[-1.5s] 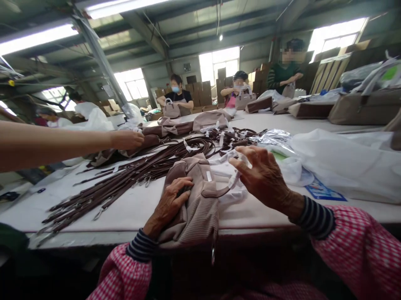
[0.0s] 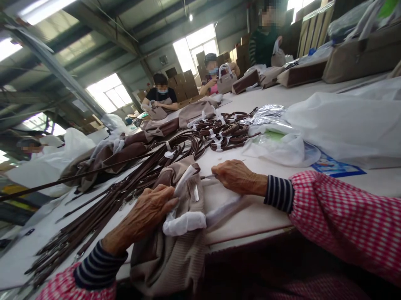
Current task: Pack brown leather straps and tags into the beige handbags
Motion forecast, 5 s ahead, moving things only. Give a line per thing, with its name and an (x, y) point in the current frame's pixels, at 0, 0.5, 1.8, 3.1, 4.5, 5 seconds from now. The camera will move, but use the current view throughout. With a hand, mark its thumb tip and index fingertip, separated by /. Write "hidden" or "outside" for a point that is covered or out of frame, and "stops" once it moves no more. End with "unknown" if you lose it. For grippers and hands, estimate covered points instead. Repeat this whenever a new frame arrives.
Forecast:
beige corduroy handbag: (172, 238) (151, 241) (164, 237) (167, 228) (169, 246) (169, 240)
left hand: (177, 200)/(174, 208) (139, 215)/(138, 219) (186, 171)/(187, 169) (185, 162)/(183, 171) (203, 214)/(199, 213) (183, 203)/(179, 213)
right hand: (218, 174)/(218, 177) (227, 180)/(224, 184) unknown

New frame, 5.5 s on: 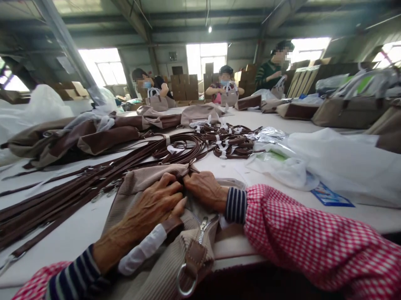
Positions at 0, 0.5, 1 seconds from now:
beige corduroy handbag: (169, 233) (162, 238) (162, 239)
right hand: (188, 184)/(189, 187) (185, 182)/(184, 183) (181, 183)/(178, 182)

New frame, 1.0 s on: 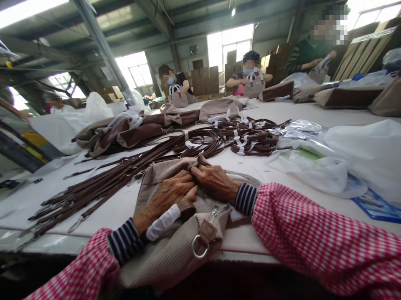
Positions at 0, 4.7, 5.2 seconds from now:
small bunch of green tags: hidden (343, 127) (297, 180)
right hand: (197, 177)/(194, 175) (321, 136)/(333, 141) (294, 184)/(301, 176)

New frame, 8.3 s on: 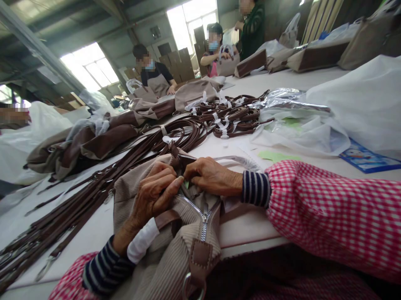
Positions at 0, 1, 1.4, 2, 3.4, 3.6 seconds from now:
beige corduroy handbag: (169, 229) (175, 231) (171, 232) (178, 227) (173, 210) (173, 211)
left hand: (179, 178)/(172, 196) (178, 176)/(172, 198) (177, 174)/(171, 194) (183, 183)/(188, 161) (185, 177)/(184, 176) (183, 176)/(182, 179)
right hand: (195, 181)/(186, 184) (198, 196)/(193, 193) (196, 189)/(189, 188) (200, 199)/(196, 198) (185, 178)/(187, 178) (185, 176)/(184, 175)

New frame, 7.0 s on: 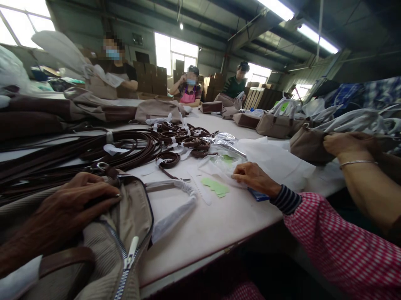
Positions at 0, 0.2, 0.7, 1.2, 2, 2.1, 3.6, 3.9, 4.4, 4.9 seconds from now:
beige corduroy handbag: (88, 242) (70, 257) (52, 267) (53, 271) (56, 266) (57, 266) outside (80, 297) (72, 298) (80, 288)
coiled brown leather strap: (169, 162) (169, 162) (169, 162) (169, 162) (169, 162) (169, 162) (162, 172) stops
left hand: (115, 194)/(117, 195) (116, 196)/(120, 197) (115, 207)/(115, 211) (116, 207)/(117, 210) (115, 205)/(116, 208) (115, 205)/(116, 208) (118, 192)/(111, 202) (111, 203)/(115, 207) (106, 198)/(99, 199) (116, 198)/(121, 191)
right hand: (235, 176)/(238, 181) (237, 181)/(241, 187) (202, 174)/(207, 180) (197, 162)/(200, 169) (184, 176)/(183, 180) (181, 180)/(177, 180) (127, 201)/(134, 205) (126, 203)/(129, 210) (117, 203)/(115, 203) (114, 200)/(120, 201)

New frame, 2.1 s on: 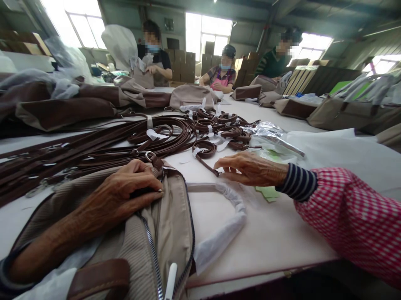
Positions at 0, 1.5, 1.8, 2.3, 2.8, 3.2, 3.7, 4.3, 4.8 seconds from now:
beige corduroy handbag: (116, 242) (134, 279) (135, 277) (129, 279) (134, 269) (136, 262) (135, 259) (133, 266) (136, 265)
coiled brown leather strap: (204, 151) (202, 162) (203, 163) (204, 164) (204, 163) (201, 159) (159, 170) stops
left hand: (159, 192)/(159, 194) (162, 179)/(155, 188) (157, 189)/(159, 194) (153, 184)/(147, 184) (161, 185)/(165, 178) (162, 185)/(164, 189) (158, 179)/(159, 186) (157, 178)/(159, 183) (161, 179)/(164, 184)
right hand: (223, 174)/(216, 173) (170, 189)/(176, 194) (168, 191)/(171, 198) (162, 191)/(160, 189) (160, 188)/(165, 189) (175, 194)/(171, 196) (189, 153)/(194, 160) (159, 160)/(169, 167) (154, 172)/(165, 182)

